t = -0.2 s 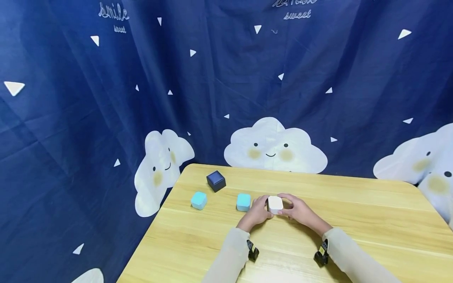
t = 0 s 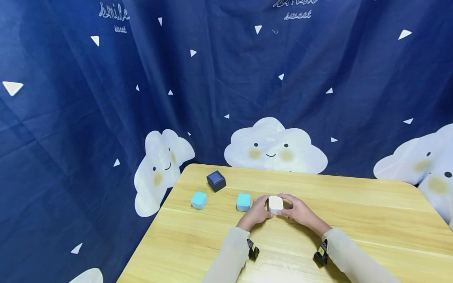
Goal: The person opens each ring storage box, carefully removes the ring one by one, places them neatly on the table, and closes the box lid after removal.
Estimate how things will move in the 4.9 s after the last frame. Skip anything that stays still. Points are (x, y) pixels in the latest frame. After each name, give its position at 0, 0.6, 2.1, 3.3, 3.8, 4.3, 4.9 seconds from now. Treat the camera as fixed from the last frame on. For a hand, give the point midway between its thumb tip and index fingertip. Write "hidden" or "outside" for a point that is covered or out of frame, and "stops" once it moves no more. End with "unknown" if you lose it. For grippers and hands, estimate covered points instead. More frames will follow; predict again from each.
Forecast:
right hand: (277, 204) (277, 203) (285, 194) (276, 207) (276, 206) (276, 205) (279, 204)

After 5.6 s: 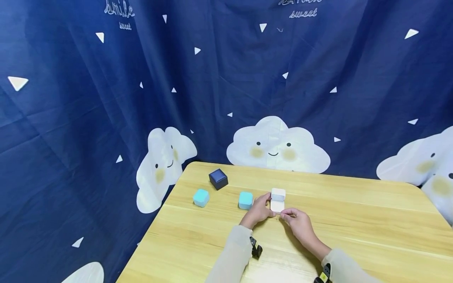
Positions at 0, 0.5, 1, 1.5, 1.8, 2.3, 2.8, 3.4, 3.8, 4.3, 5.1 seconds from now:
thin metal ring: (278, 216) (277, 225) stops
right hand: (281, 216) (276, 225) (275, 229) (275, 229) (277, 220) (286, 193) (282, 191) (282, 192) (282, 195) (280, 199) (280, 205)

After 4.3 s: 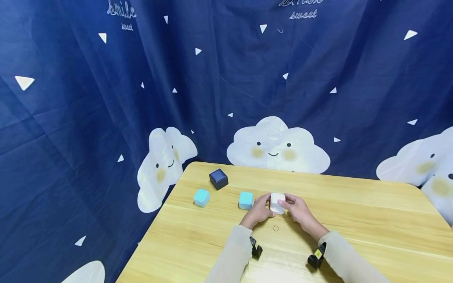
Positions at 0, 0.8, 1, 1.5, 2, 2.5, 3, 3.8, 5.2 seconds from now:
left hand: (274, 205) (274, 206) (274, 206) (274, 205) (276, 204) (277, 196) (271, 189) (235, 185) (197, 191)
right hand: (280, 198) (280, 205) (281, 206) (281, 205) (280, 204) (285, 195) (278, 192) (250, 189) (218, 196)

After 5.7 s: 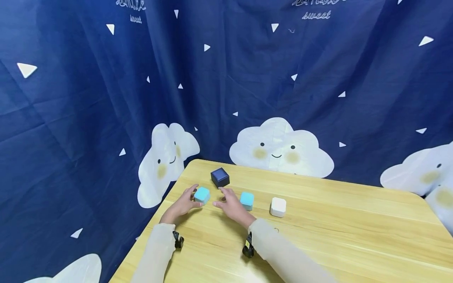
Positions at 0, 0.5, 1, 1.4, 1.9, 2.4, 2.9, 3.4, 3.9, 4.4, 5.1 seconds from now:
turquoise ring box: (202, 196) (202, 195) (202, 196) (201, 196) (201, 200) (202, 203) (204, 207) (207, 214) (213, 221) (221, 226) (233, 231)
left hand: (198, 194) (198, 194) (197, 195) (199, 196) (199, 201) (200, 205) (202, 208) (205, 215) (211, 223) (219, 228) (232, 234)
right hand: (215, 195) (207, 196) (206, 196) (203, 197) (203, 201) (204, 204) (206, 208) (210, 215) (216, 223) (224, 227) (237, 233)

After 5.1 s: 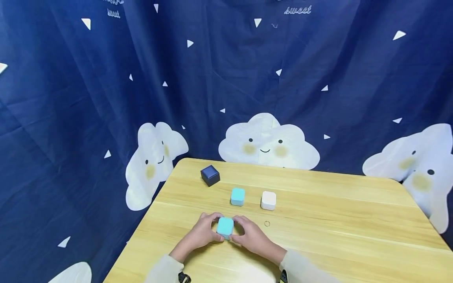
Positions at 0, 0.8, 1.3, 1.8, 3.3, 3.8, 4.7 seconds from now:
turquoise ring box: (225, 227) (244, 229) (260, 230) (273, 228) (303, 216) (305, 211) (306, 206)
left hand: (224, 231) (243, 232) (259, 232) (272, 231) (302, 219) (304, 213) (305, 208)
right hand: (228, 229) (249, 231) (265, 231) (278, 230) (308, 217) (310, 212) (309, 206)

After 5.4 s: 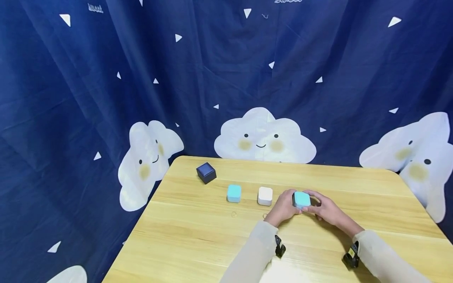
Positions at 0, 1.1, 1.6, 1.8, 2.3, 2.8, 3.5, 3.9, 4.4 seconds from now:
right hand: (303, 200) (304, 192) (305, 189) (309, 188) (308, 200) (303, 204) stops

